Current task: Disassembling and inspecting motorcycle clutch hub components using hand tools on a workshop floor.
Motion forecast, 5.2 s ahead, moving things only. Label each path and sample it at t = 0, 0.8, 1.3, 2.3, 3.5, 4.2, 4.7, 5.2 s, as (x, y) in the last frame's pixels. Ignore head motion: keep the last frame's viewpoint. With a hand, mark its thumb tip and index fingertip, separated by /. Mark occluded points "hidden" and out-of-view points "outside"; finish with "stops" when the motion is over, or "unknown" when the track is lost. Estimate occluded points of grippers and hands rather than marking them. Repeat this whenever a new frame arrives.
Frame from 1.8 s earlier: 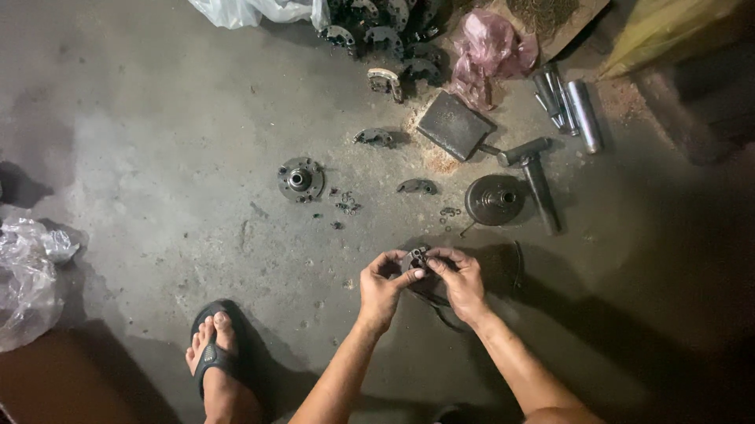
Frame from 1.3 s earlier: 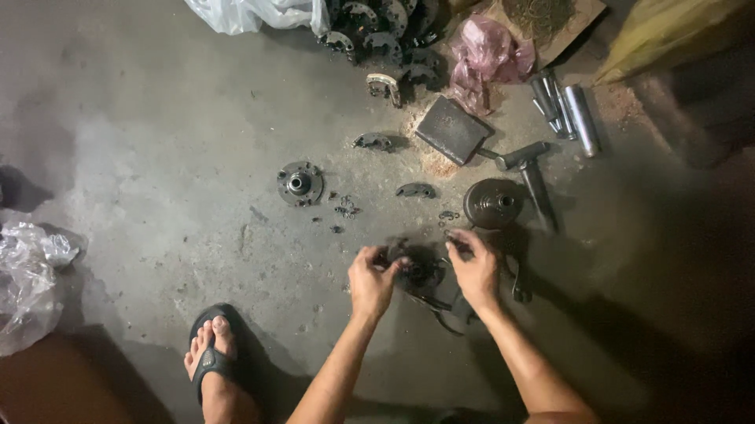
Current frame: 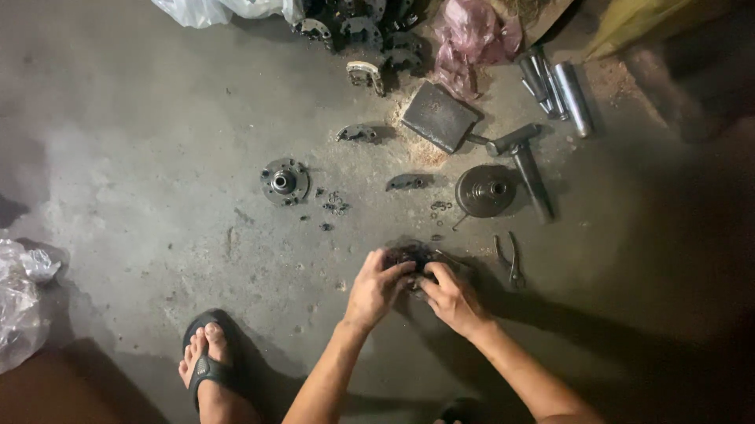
curved clutch shoe: (401, 264) hidden hidden (417, 187) (422, 175) (397, 173) (380, 153) (394, 173)
curved clutch shoe: (408, 181) (408, 181) (408, 181) (408, 181) (408, 181) (392, 181) (382, 160) (393, 176)
left hand: (404, 282)/(410, 261) (399, 275)/(407, 266) (419, 298)/(414, 295) (377, 246)/(368, 240) (372, 245)/(362, 240) (374, 245)/(363, 241) (372, 247)/(363, 239) (378, 251)/(377, 239)
right hand: (425, 296)/(418, 279) (422, 302)/(426, 289) (435, 311)/(430, 300) (413, 196)/(414, 172) (412, 190)/(408, 169) (401, 182)/(388, 170) (379, 168)/(385, 146) (472, 246)/(481, 232)

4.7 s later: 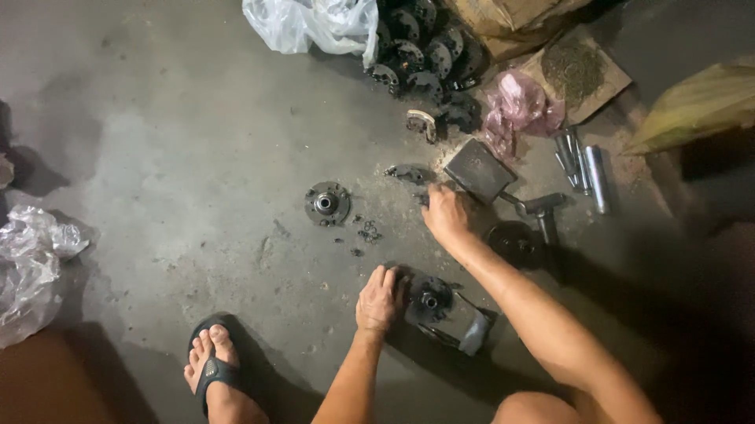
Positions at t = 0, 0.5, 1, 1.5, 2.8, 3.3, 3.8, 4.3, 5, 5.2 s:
dark round clutch hub plate: (431, 299) (431, 299) (436, 320) (432, 316) (432, 320) (430, 317) (436, 320) (444, 315) (422, 333) (440, 347)
curved clutch shoe: (427, 196) (440, 214) stops
curved clutch shoe: (425, 201) (438, 216) stops
left hand: (405, 281)/(397, 271) (412, 286)/(414, 275) (426, 311)/(435, 297) (418, 303)/(425, 291) (440, 292)/(455, 275) (409, 333)/(414, 318) (429, 314)/(433, 298) (439, 302)/(442, 286) (427, 343)/(432, 321) (447, 367)/(449, 336)
right hand: (423, 208)/(433, 190) (505, 301)/(515, 290) (460, 332)/(464, 319) (449, 321)/(453, 311) (436, 345)/(440, 335) (445, 349)/(454, 334) (505, 361)/(510, 351) (524, 381)/(534, 374) (509, 382)/(517, 377) (490, 395)/(499, 385)

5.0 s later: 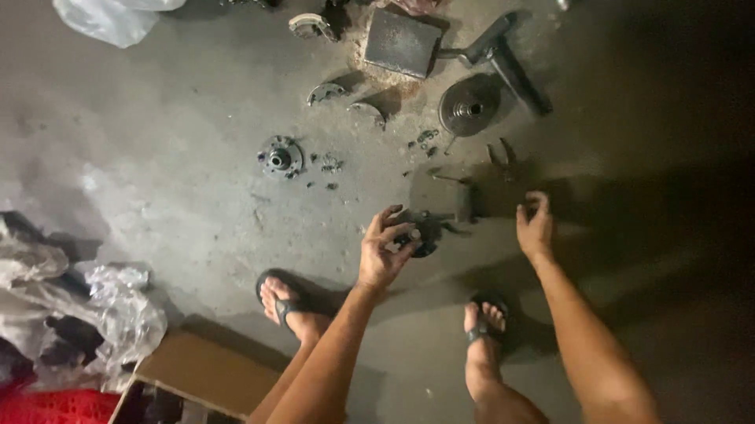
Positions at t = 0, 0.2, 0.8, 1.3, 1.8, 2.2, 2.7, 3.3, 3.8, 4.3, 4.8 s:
dark round clutch hub plate: (414, 234) (416, 258) outside outside outside outside outside outside outside outside (390, 237)
left hand: (418, 244)/(413, 226) (421, 277)/(411, 256) outside outside outside outside outside outside outside outside/(465, 395) (352, 214)/(394, 188)
right hand: (524, 207)/(531, 199) (475, 265)/(482, 252) outside outside outside outside outside unknown

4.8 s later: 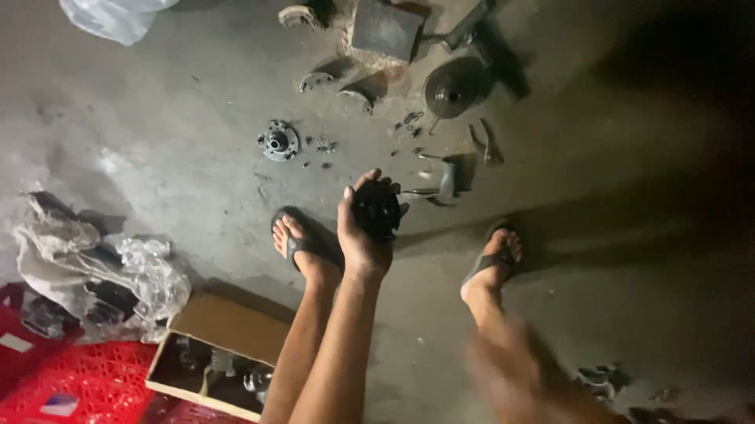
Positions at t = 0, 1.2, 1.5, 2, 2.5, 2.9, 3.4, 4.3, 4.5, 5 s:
dark round clutch hub plate: (377, 210) (385, 103) (398, 70) (403, 73) (428, 62) (426, 53) (416, 24) (413, 20) stops
steel hammer: (486, 42) (482, 51) (494, 28) hidden hidden hidden (508, 6) (508, 6) (487, 3) outside
left hand: (348, 193)/(377, 174) (345, 92)/(391, 68) (381, 63)/(398, 45) (392, 74)/(398, 37) (447, 77)/(420, 35) (446, 71)/(415, 30) (437, 51)/outside (430, 44)/outside (428, 49)/outside (432, 49)/outside
right hand: (476, 239)/(479, 225) (497, 95)/(508, 59) (507, 73)/(521, 47) (457, 43)/(455, 23) (455, 52)/(446, 38) (457, 44)/(442, 33) (439, 20)/(432, 1) (521, 32)/(535, 14) (494, 30)/(501, 20) (476, 18)/(480, 13)

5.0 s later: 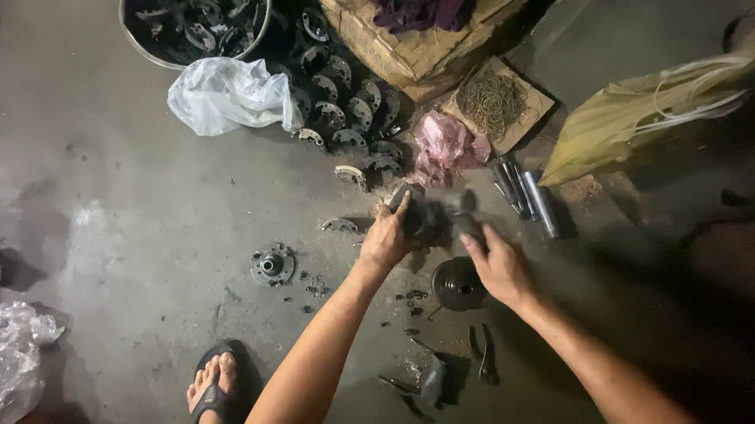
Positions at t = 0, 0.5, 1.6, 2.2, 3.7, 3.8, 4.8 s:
dark round clutch hub plate: (414, 217) (414, 216) (411, 212) (411, 218) (424, 231) (423, 246) (415, 224)
steel hammer: (466, 220) (467, 224) (460, 208) (445, 211) (483, 212) stops
left hand: (423, 247)/(404, 189) (424, 249)/(401, 189) (426, 244)/(397, 189) (425, 248)/(404, 196) (438, 257)/(408, 210) (437, 239)/(425, 230) (419, 257)/(404, 193)
right hand: (468, 240)/(473, 240) (468, 248)/(473, 245) (464, 233)/(471, 228) (450, 234)/(464, 239) (451, 242)/(448, 222) (449, 249)/(445, 232) (437, 229)/(435, 213)

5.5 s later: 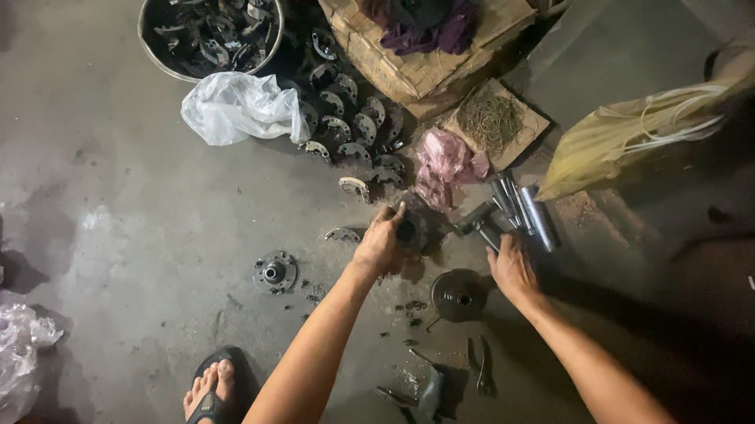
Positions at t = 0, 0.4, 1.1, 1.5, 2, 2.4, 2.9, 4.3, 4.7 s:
dark round clutch hub plate: (409, 226) (408, 226) (409, 222) (409, 226) (412, 225) (410, 228) (409, 231) (400, 251) (415, 258)
steel hammer: (483, 226) (442, 231) (454, 223) (431, 219) (449, 222) (445, 225) (441, 230) (485, 227) (485, 227)
left hand: (412, 255)/(402, 201) (414, 251)/(399, 202) (411, 255)/(400, 202) (411, 252)/(402, 203) (413, 255)/(401, 204) (411, 259)/(404, 210) (414, 264)/(404, 209) (420, 268)/(404, 226) (439, 293)/(411, 227)
right hand: (488, 249)/(503, 239) (447, 248)/(449, 247) (451, 241)/(459, 232) (441, 242)/(449, 247) (453, 244)/(464, 228) (451, 244)/(459, 254) (445, 250)/(452, 261) (446, 271)/(439, 261) (439, 255)/(431, 237)

